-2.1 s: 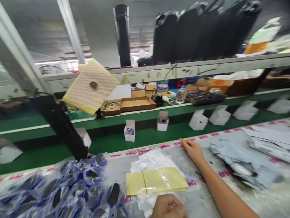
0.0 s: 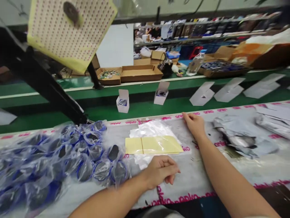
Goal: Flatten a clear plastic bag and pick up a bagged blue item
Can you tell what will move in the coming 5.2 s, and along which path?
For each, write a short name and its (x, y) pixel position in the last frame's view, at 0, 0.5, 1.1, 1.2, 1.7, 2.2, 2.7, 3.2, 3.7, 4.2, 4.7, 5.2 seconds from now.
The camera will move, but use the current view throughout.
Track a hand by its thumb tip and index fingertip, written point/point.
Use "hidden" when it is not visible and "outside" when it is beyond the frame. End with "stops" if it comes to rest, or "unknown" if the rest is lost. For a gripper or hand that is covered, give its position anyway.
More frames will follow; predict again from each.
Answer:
banded bundle of yellow sticker sheets: (153, 145) (153, 145) (153, 145) (153, 145) (153, 147) (181, 132) (202, 138) (207, 142) stops
stack of clear plastic bags: (152, 133) (152, 133) (152, 133) (152, 133) (152, 133) (152, 133) (152, 133) (160, 138) (161, 138) (162, 140) stops
left hand: (181, 168)/(178, 172) (181, 169)/(179, 173) (183, 167)/(178, 173) (184, 168)/(178, 173) (187, 186)/(186, 188) outside (161, 170)/(161, 154) (164, 156)/(156, 137) (156, 143)/(150, 129) (148, 140)/(144, 127) (146, 142)/(142, 131) (146, 140)/(145, 129)
right hand: (182, 112)/(185, 121) (175, 119)/(179, 122) (180, 118)/(179, 120) (180, 117)/(180, 120) (159, 152)/(158, 142) (196, 139)/(195, 136) (201, 136)/(199, 128) (166, 130)/(166, 121) (167, 128)/(167, 117) (168, 136)/(166, 120) (166, 147)/(166, 139) (166, 135)/(166, 128)

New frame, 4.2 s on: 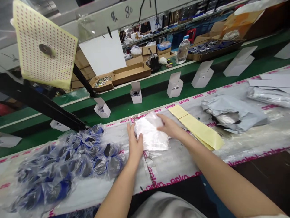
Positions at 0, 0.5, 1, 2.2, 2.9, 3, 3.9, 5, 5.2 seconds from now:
single clear plastic bag: hidden hidden (153, 133) (153, 143) (153, 140) (153, 136) (159, 138) (167, 142) (166, 143)
left hand: (139, 134)/(134, 123) (139, 136)/(135, 127) (138, 135)/(137, 125) (137, 131)/(137, 129) (137, 131)/(138, 130) (137, 132)/(138, 130) (158, 142)/(161, 135) (155, 136)/(152, 126) (156, 136)/(154, 130)
right hand: (158, 127)/(154, 113) (157, 137)/(156, 131) (155, 126)/(154, 120) (166, 143)/(159, 145) (154, 128)/(152, 131) (150, 125)/(147, 127) (167, 136)/(162, 134) (168, 136)/(166, 135) (167, 136)/(165, 136)

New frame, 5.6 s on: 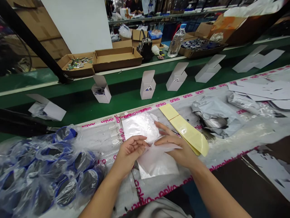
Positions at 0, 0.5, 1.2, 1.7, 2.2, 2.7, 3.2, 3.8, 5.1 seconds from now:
banded bundle of yellow sticker sheets: (184, 128) (184, 128) (184, 128) (184, 128) (184, 128) (184, 128) (181, 122) (180, 127) (166, 129)
stack of clear plastic bags: (143, 133) (144, 132) (138, 131) (135, 132) (130, 135) (127, 132) (129, 132) (129, 134) (127, 133)
left hand: (147, 145)/(146, 138) (139, 141)/(126, 125) (133, 137)/(125, 125) (129, 135)/(121, 126) (127, 136)/(118, 125) (134, 141)/(135, 134) (139, 144)/(141, 136) (143, 140)/(140, 126) (172, 190)/(165, 181)
right hand: (158, 146)/(155, 146) (146, 124)/(145, 119) (151, 131)/(153, 117) (144, 131)/(142, 118) (136, 131)/(134, 122) (159, 128)/(157, 120) (181, 135)/(184, 125) (176, 128)/(182, 117) (160, 131)/(161, 118)

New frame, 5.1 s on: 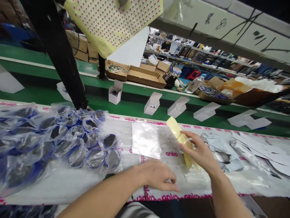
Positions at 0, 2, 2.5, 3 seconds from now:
banded bundle of yellow sticker sheets: (183, 142) (168, 155) stops
bagged round blue item: (109, 141) (121, 134) (145, 99) (141, 102)
right hand: (178, 142)/(179, 133) (126, 140)/(118, 124) (145, 103)/(145, 95) (144, 108)/(140, 102)

